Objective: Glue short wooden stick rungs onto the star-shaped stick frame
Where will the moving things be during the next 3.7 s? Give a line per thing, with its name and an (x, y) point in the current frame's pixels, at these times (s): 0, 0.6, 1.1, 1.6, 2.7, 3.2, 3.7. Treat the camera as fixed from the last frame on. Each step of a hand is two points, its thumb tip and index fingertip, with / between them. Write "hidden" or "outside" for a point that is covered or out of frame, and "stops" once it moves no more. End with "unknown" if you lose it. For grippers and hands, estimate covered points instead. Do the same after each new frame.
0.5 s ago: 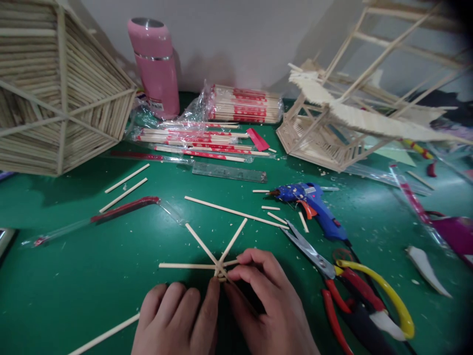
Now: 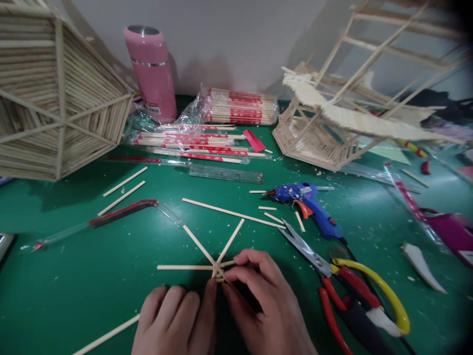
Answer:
star-shaped wooden stick frame: (217, 267) (218, 268) (217, 270) (217, 271) (218, 282) (220, 290) (219, 301)
short wooden stick rung: (220, 280) (220, 282) (216, 282) (215, 284) hidden outside outside
right hand: (235, 282)/(225, 279) (236, 283)/(226, 279) (232, 286)/(219, 290) (228, 282)/(217, 286) (253, 312)/(242, 323) outside (252, 323)/(254, 342)

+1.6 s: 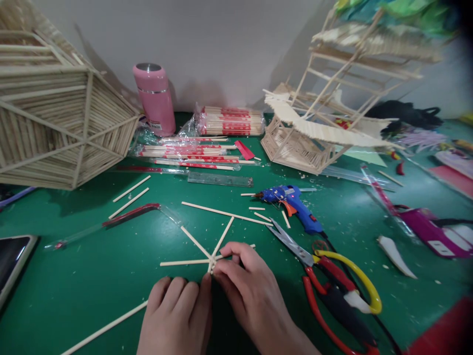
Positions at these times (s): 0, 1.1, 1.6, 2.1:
star-shaped wooden stick frame: (212, 260) (212, 265) (214, 271) (214, 283)
short wooden stick rung: (211, 273) hidden outside (220, 342)
left hand: (198, 297)/(208, 279) (202, 303)/(210, 292) unknown
right hand: (221, 269)/(213, 274) (241, 289)/(232, 298) (252, 350)/outside (242, 303)/(245, 318)

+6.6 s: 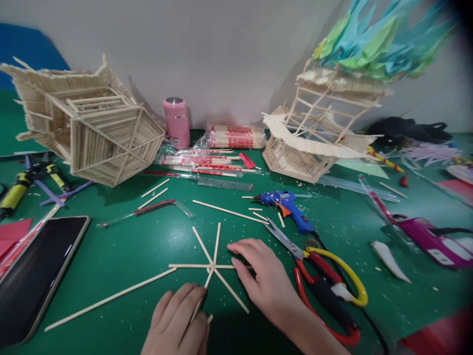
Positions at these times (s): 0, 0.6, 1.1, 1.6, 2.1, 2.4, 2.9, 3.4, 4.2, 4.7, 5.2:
short wooden stick rung: (210, 319) (210, 293) (147, 293) (141, 304) (199, 291) (202, 287) (202, 285) (202, 288) (201, 292) (196, 293) (172, 283)
left hand: (199, 312)/(210, 315) (197, 293)/(209, 293) (146, 308)/(150, 295) (139, 308)/(144, 306) (190, 296)/(200, 298) (194, 288)/(206, 289) (196, 287)/(209, 287) (192, 291)/(203, 295) (191, 296)/(203, 299) (187, 297)/(198, 297) (165, 291)/(173, 291)
right hand: (235, 261)/(225, 251) (244, 238)/(239, 235) (220, 273)/(208, 264) (217, 271)/(206, 267) (226, 274)/(216, 259) (223, 276)/(210, 269) (222, 277)/(208, 268) (228, 274)/(220, 264) (226, 273)/(213, 268) (223, 276)/(222, 280) (228, 272)/(230, 283)

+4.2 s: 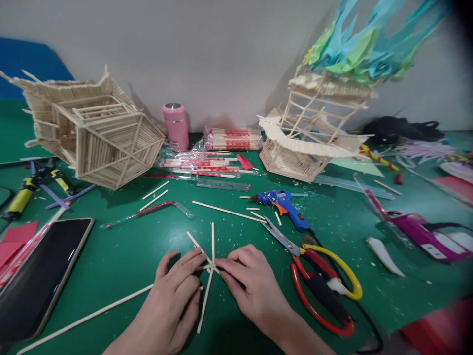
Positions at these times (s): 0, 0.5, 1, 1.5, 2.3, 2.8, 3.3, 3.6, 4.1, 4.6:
star-shaped wooden stick frame: (212, 264) (213, 266) (214, 263) (216, 251) (210, 257) (220, 256) (220, 259) (213, 259) stops
short wooden stick rung: (201, 288) (196, 289) (173, 278) (176, 284) (205, 292) (209, 285) (208, 275) (198, 260) (214, 268) (211, 266)
left hand: (191, 292)/(203, 295) (188, 293)/(199, 292) (167, 286)/(175, 286) (170, 291)/(179, 289) (199, 296)/(210, 295) (202, 290)/(211, 292) (203, 276)/(209, 278) (193, 258)/(197, 269) (213, 308)/(226, 306) (210, 307)/(224, 303)
right hand: (225, 270)/(212, 265) (222, 273)/(221, 277) (227, 268)/(229, 279) (217, 258)/(220, 278) (238, 266)/(232, 262) (240, 279)/(235, 279) (235, 285)/(237, 297) (208, 292)/(205, 299) (220, 258)/(219, 269) (242, 240)/(244, 255)

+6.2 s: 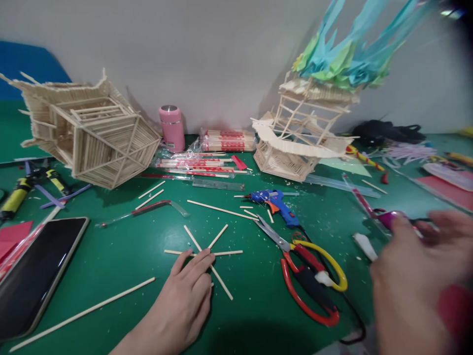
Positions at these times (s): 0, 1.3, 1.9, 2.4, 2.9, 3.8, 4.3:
star-shaped wooden stick frame: (205, 253) (204, 239) (252, 217) (197, 259) (202, 259) stops
short wooden stick rung: (212, 285) hidden hidden (136, 256) (199, 286) (199, 289) (188, 271)

